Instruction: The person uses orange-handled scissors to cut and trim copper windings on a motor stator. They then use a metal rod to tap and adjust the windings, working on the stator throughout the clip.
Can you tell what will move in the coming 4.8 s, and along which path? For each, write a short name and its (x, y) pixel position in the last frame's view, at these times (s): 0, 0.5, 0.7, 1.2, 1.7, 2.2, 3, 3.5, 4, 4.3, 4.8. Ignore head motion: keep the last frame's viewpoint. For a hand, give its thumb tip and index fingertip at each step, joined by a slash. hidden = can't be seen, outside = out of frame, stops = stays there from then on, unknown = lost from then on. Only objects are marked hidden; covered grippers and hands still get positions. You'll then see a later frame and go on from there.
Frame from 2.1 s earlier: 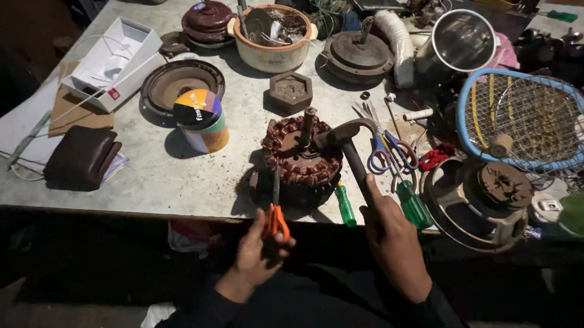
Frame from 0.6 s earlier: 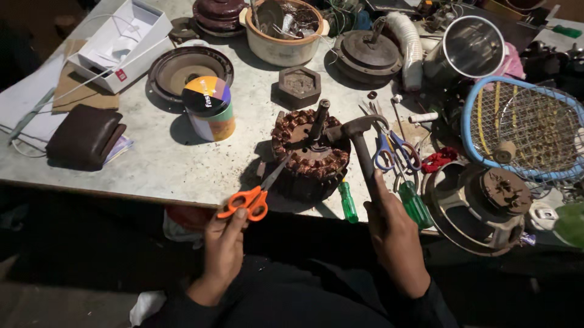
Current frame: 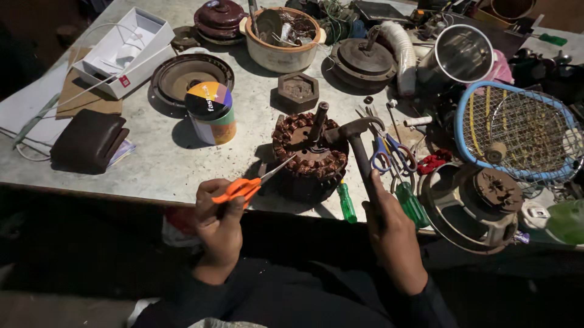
orange-handled scissors: (254, 184) (248, 184) (244, 185) (269, 230) (282, 225) (271, 215) (282, 213) (262, 210) (244, 202) stops
claw hammer with metal handle: (363, 164) (361, 145) (356, 136) (347, 129) (343, 141) (374, 157) (364, 173) (322, 216) stops
left hand: (241, 198)/(236, 190) (232, 195)/(222, 190) (228, 198)/(219, 195) (273, 255)/(267, 251) (276, 259)/(273, 251) (262, 240)/(259, 236) (276, 245)/(272, 236) (252, 236)/(247, 228) (239, 226)/(230, 218) (240, 226)/(232, 220) (232, 222)/(228, 214)
right hand: (369, 211)/(375, 171) (366, 214)/(373, 173) (368, 218)/(373, 173) (365, 214)/(372, 169) (369, 224)/(375, 170) (388, 207)/(398, 172) (382, 206)/(369, 170) (408, 280)/(398, 249) (422, 291)/(413, 263) (415, 291)/(407, 265) (368, 270)/(359, 247)

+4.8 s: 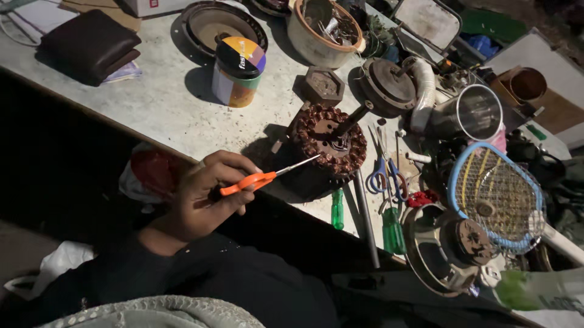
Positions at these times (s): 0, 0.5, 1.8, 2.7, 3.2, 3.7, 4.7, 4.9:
orange-handled scissors: (266, 178) (260, 175) (282, 199) (290, 200) (288, 198) (290, 196) (282, 191) (288, 197)
left hand: (248, 192)/(247, 182) (243, 191)/(242, 185) (262, 229)/(272, 221) (277, 235)/(282, 224) (271, 227)/(284, 220) (264, 226)/(287, 222) (265, 209)/(276, 210) (272, 218)/(280, 217)
right hand: (344, 278)/(343, 255) (308, 167)/(320, 156) (346, 173)/(344, 163) (324, 178)/(329, 161) (321, 180)/(325, 166) (323, 182)/(327, 171) (324, 180)/(336, 164) (323, 181)/(335, 168)

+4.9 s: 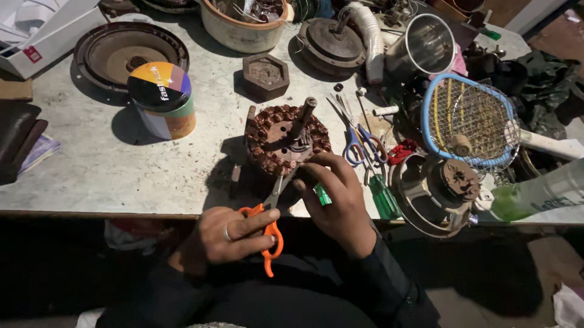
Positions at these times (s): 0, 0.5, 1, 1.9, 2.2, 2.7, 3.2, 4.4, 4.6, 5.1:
orange-handled scissors: (268, 211) (263, 205) (244, 199) (244, 195) (246, 195) (252, 195) (258, 214) (229, 232) (225, 230) (234, 230)
left hand: (259, 239)/(267, 237) (255, 232)/(251, 226) (237, 208)/(220, 205) (236, 202)/(217, 201) (236, 200)/(219, 199) (245, 200)/(230, 197) (257, 231)/(245, 225) (238, 247)/(226, 240) (233, 242)/(214, 240) (223, 249)/(213, 240)
right hand: (298, 182)/(305, 165) (297, 181)/(303, 166) (294, 182)/(298, 167) (287, 174)/(295, 170) (291, 179)/(295, 168) (304, 184)/(300, 170) (305, 184)/(299, 170) (318, 183)/(329, 158) (332, 157)/(346, 116) (307, 127)/(308, 106)

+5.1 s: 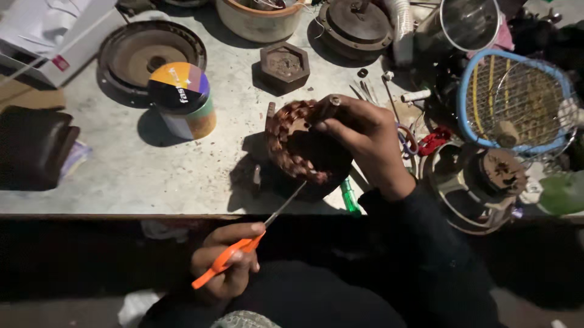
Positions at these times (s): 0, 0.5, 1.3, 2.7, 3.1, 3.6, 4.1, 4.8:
orange-handled scissors: (255, 237) (245, 211) (237, 199) (250, 196) (249, 201) (332, 220) (346, 261) (362, 312)
left hand: (245, 256)/(235, 248) (238, 223)/(246, 215) (231, 214)/(230, 210) (241, 214)/(255, 201) (248, 208)/(264, 185) (277, 172)/(290, 152) (285, 164)/(292, 146) (306, 111)/(303, 93)
right hand: (328, 124)/(327, 101) (344, 165)/(368, 124) (421, 203)/(415, 192) (304, 173)/(298, 162) (305, 198)/(307, 187) (333, 249)/(314, 227) (333, 269)/(323, 259) (372, 314)/(346, 302)

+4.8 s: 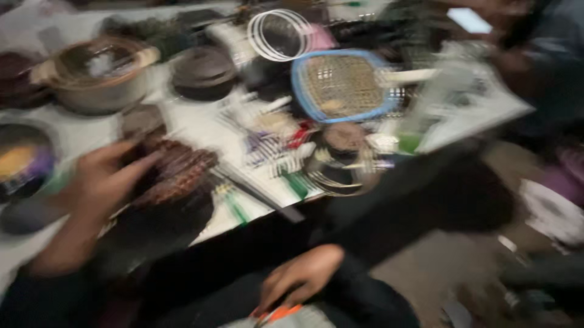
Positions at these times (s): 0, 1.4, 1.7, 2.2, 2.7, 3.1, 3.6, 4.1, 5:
orange-handled scissors: (278, 313) (219, 242) (210, 238) (202, 244) (200, 244) (196, 237) (190, 231) (200, 247) (186, 238)
left hand: (154, 158)/(147, 144) (122, 165)/(137, 139) (127, 165)/(143, 141) (128, 165)/(141, 143) (128, 165)/(142, 143) (127, 166)/(141, 143) (134, 169)/(141, 146) stops
right hand: (288, 310)/(261, 311) (242, 235)/(210, 259) (232, 235)/(199, 258) (229, 235)/(187, 259) (224, 237)/(182, 257) (225, 229)/(178, 254) (200, 226)/(184, 247) (190, 269)/(198, 247) (194, 241)/(179, 246)

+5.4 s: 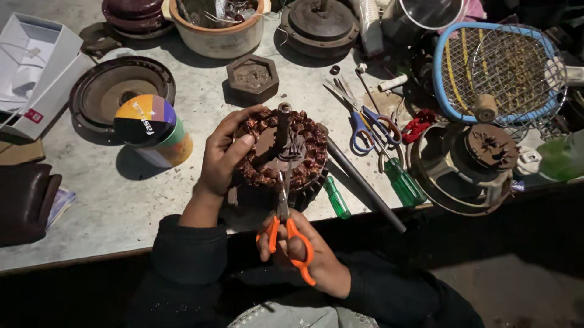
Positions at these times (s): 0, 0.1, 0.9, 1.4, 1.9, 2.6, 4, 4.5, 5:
orange-handled scissors: (284, 221) (284, 221) (291, 210) (296, 227) (328, 236) (324, 225) (341, 230) (349, 202) (347, 194)
right hand: (297, 240)/(267, 222) (295, 240)/(267, 223) (315, 215)/(267, 225) (302, 250)/(282, 242) (358, 254)/(306, 250) (360, 226)/(302, 239) (348, 237)/(324, 235) (388, 207)/(332, 225) (380, 194)/(340, 221)

